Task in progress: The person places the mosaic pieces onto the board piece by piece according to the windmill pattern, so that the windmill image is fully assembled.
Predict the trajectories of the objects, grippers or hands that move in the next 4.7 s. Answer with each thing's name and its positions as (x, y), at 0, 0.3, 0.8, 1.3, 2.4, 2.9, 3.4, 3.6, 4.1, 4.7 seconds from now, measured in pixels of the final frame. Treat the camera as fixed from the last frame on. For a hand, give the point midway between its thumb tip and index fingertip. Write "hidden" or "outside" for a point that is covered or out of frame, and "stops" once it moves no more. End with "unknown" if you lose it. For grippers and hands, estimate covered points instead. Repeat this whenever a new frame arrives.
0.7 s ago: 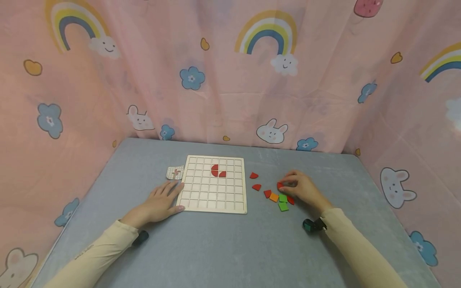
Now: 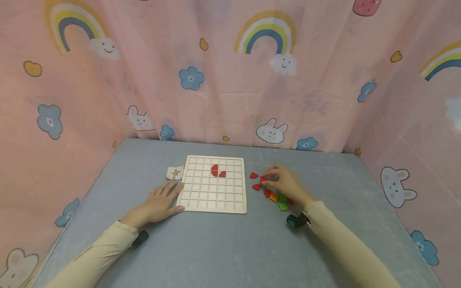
red quarter-circle mosaic piece: (263, 179) (253, 177) (240, 172) (233, 172) (230, 173) stops
right hand: (267, 181) (257, 177) (244, 173) (237, 173) (234, 173) (234, 173) (240, 170) (249, 169) (264, 177) (263, 184)

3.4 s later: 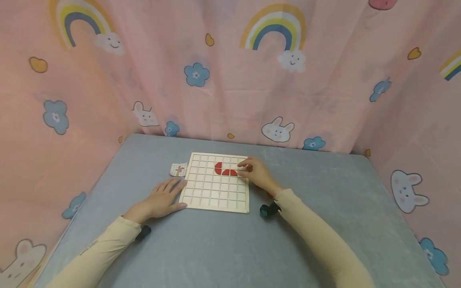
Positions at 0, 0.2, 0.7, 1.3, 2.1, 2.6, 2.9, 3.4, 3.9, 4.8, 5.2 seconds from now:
red quarter-circle mosaic piece: (257, 174) (257, 174) (257, 174) (257, 174) (257, 174) (257, 175) (257, 175) (257, 175) (257, 175) (253, 173) (245, 174)
right hand: (244, 169) (253, 169) (268, 177) (267, 184) (263, 175) (263, 173) (263, 173) (263, 174) (263, 174) (259, 174) (251, 176)

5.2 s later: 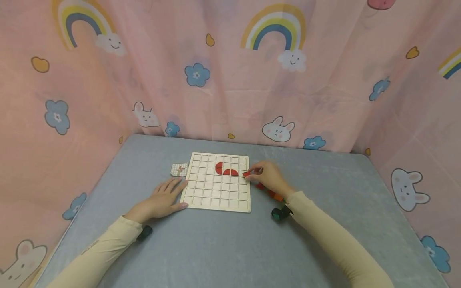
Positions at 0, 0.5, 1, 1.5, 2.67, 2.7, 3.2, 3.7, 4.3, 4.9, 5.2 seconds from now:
red quarter-circle mosaic piece: (246, 174) (236, 178) (224, 177) (214, 176) (209, 176) stops
right hand: (252, 176) (242, 179) (231, 178) (220, 176) (216, 177) (216, 177) (216, 177) (217, 177) stops

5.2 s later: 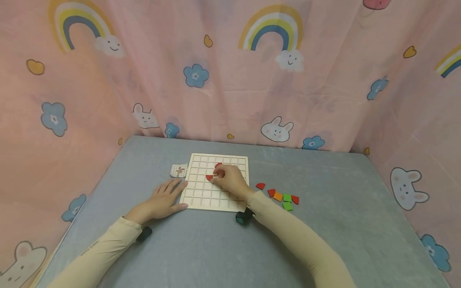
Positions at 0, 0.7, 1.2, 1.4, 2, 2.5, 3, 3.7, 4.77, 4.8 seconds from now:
right hand: (219, 177) (232, 182) (262, 183) (269, 184) (279, 186) (278, 190) (276, 192) stops

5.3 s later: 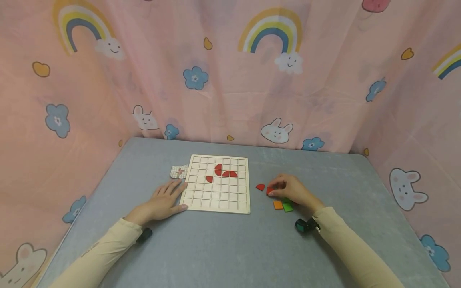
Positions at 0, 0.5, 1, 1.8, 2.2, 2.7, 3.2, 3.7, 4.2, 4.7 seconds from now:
red quarter-circle mosaic piece: (270, 191) (262, 184) (247, 182) (226, 179) (221, 179) (218, 179) stops
right hand: (273, 191) (266, 185) (251, 182) (230, 180) (225, 179) (222, 179) stops

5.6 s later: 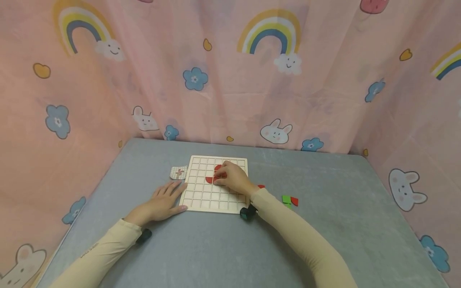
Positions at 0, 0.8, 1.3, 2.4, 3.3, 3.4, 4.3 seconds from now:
right hand: (220, 180) (242, 181) (265, 185) (267, 189) stops

